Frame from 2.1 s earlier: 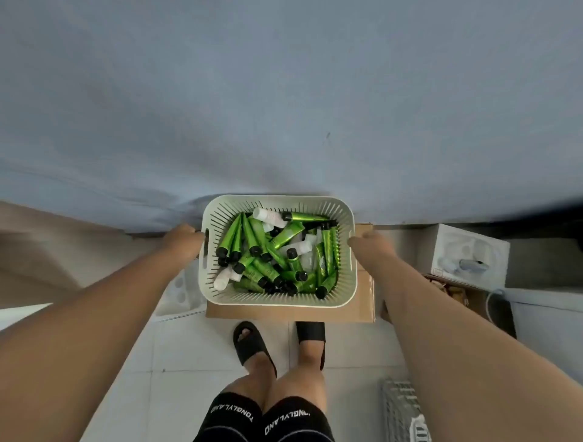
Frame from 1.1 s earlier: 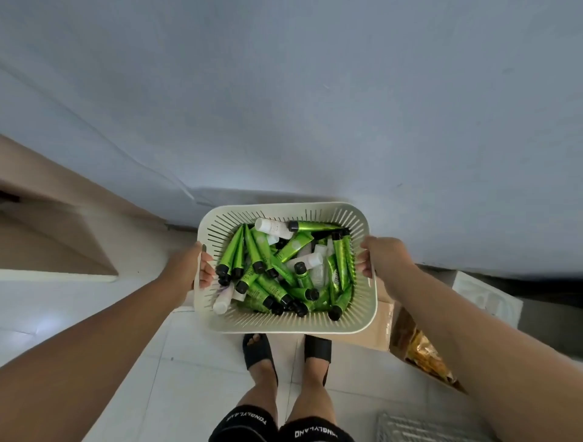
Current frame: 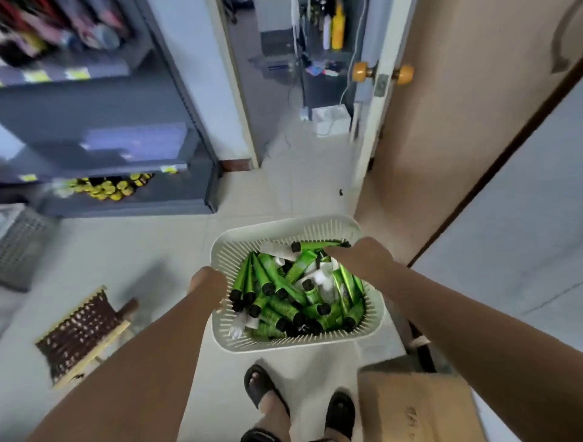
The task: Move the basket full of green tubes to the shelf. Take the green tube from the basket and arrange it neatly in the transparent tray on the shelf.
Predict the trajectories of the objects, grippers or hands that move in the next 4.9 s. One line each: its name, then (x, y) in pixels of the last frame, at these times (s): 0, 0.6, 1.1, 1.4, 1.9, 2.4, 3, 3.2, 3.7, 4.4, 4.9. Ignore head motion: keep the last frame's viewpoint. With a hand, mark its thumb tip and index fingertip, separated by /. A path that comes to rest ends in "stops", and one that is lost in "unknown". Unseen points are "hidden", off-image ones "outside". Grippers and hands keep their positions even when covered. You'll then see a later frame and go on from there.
pale slotted basket of tubes: (296, 285) (118, 305) (54, 263) (37, 234) (22, 197) outside outside outside (24, 233) (40, 243) (42, 241)
left hand: (217, 276)/(214, 279) (13, 340)/(22, 347) outside outside outside outside outside outside outside (16, 265)/(18, 266) (30, 246)/(28, 241)
right hand: (326, 247)/(348, 265) (158, 246)/(157, 249) (90, 201)/(86, 202) (63, 178)/(59, 178) (43, 151)/(44, 154) outside outside outside (29, 197)/(35, 199) (39, 214)/(41, 212) (51, 228)/(50, 227)

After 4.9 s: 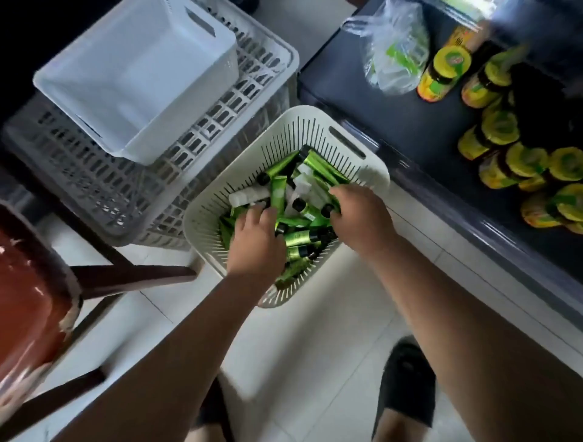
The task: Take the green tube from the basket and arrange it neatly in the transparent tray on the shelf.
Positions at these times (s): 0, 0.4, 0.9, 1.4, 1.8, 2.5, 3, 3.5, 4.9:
green tube with black cap: (293, 221) (295, 226) (288, 209) (280, 151) (393, 184) outside outside hidden outside
green tube with black cap: hidden hidden (321, 213) (342, 129) (431, 104) outside outside hidden hidden
left hand: (274, 240)/(269, 212) (278, 218)/(282, 214) (289, 194)/(286, 196) (257, 103)/(242, 106) (321, 29)/(353, 53) outside outside unknown
right hand: (339, 211)/(334, 196) (338, 209)/(337, 211) (327, 200)/(336, 203) (340, 110)/(350, 100) (475, 143)/(496, 82) outside outside unknown

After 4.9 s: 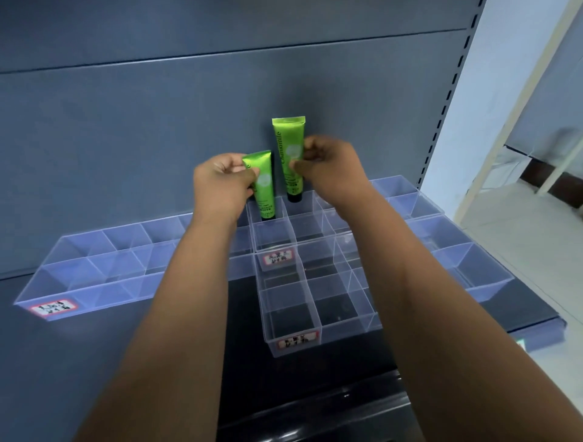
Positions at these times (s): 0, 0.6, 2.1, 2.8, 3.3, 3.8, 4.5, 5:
green tube with black cap: (291, 159) (291, 181) (295, 182) (295, 183) (295, 183) (296, 182) (295, 182) (294, 173)
left hand: (257, 172)/(252, 165) (256, 177)/(250, 172) (267, 191)/(251, 180) (263, 199)/(250, 187) (264, 211)/(255, 204) (260, 212)/(251, 197) (255, 212)/(253, 202) (214, 185)/(197, 190)
right hand: (291, 166)/(292, 160) (294, 188)/(296, 183) (304, 187)/(304, 167) (309, 200)/(307, 189) (305, 205)/(305, 193) (315, 201)/(315, 201) (296, 195)/(311, 200) (253, 188)/(279, 186)

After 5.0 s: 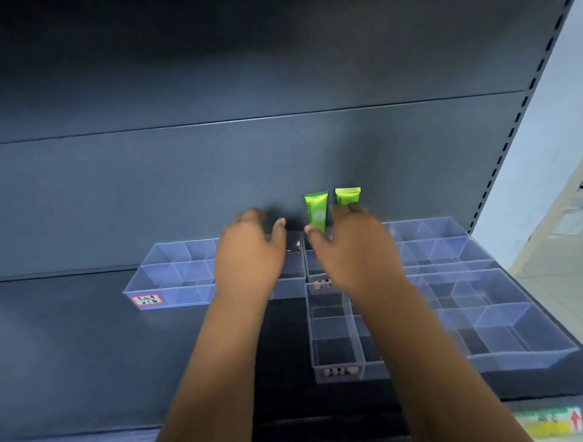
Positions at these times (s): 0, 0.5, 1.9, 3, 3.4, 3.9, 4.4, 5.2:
green tube with black cap: hidden hidden hidden outside outside outside (1, 341) (294, 223)
green tube with black cap: hidden hidden outside outside outside outside (86, 272) (393, 213)
left hand: (278, 219)/(264, 220) (79, 295)/(61, 290) outside outside outside outside (24, 377)/(34, 344) (297, 244)/(299, 226)
right hand: (311, 224)/(332, 223) (85, 317)/(114, 295) outside outside outside outside (98, 276)/(83, 278) (403, 218)/(402, 219)

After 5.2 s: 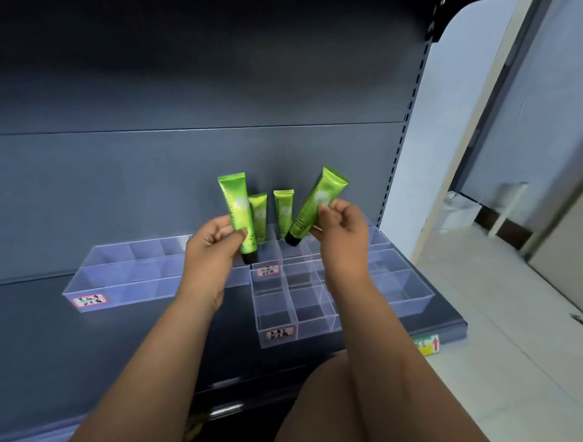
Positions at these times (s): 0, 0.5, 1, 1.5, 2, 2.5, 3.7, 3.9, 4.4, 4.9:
green tube with black cap: (240, 217) (296, 195) (315, 203) (318, 215) (315, 213) stops
green tube with black cap: (315, 206) (354, 213) (349, 192) (337, 212) (336, 212) (337, 211) (336, 210) (335, 209) (335, 210) (339, 207)
left hand: (244, 234)/(245, 219) (300, 210)/(297, 196) (314, 211)/(312, 204) (316, 226)/(310, 223) (314, 222)/(306, 221) (311, 222)/(309, 221) (306, 219)/(302, 210) (308, 220)/(304, 216) (301, 221)/(303, 225) (303, 218)/(302, 215)
right hand: (322, 210)/(321, 211) (361, 219)/(360, 223) (353, 193)/(351, 193) (344, 212)/(342, 210) (343, 212)/(341, 210) (347, 209)/(347, 203) (349, 219)/(349, 219) (349, 221)/(344, 223) (344, 222)/(344, 223) (347, 226)/(347, 223)

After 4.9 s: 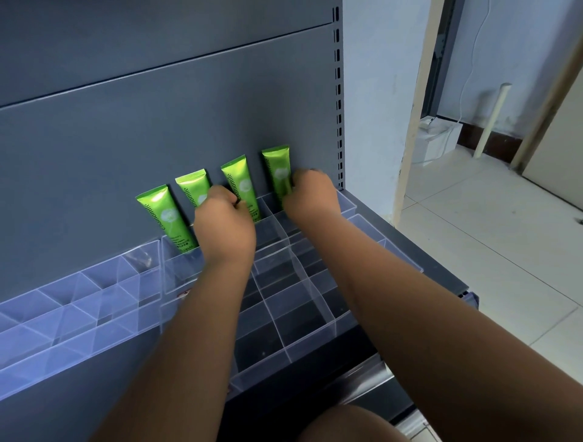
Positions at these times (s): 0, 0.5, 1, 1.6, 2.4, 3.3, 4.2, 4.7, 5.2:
left hand: (231, 204)/(230, 199) (232, 204)/(235, 209) (229, 206)/(234, 204) (225, 210)/(233, 205) (225, 209)/(233, 204) (230, 204)/(223, 213) unknown
right hand: (297, 197)/(295, 194) (280, 190)/(294, 178) (285, 198)/(292, 186) (281, 196)/(292, 183) (280, 187)/(291, 185) (269, 171)/(298, 162) unknown

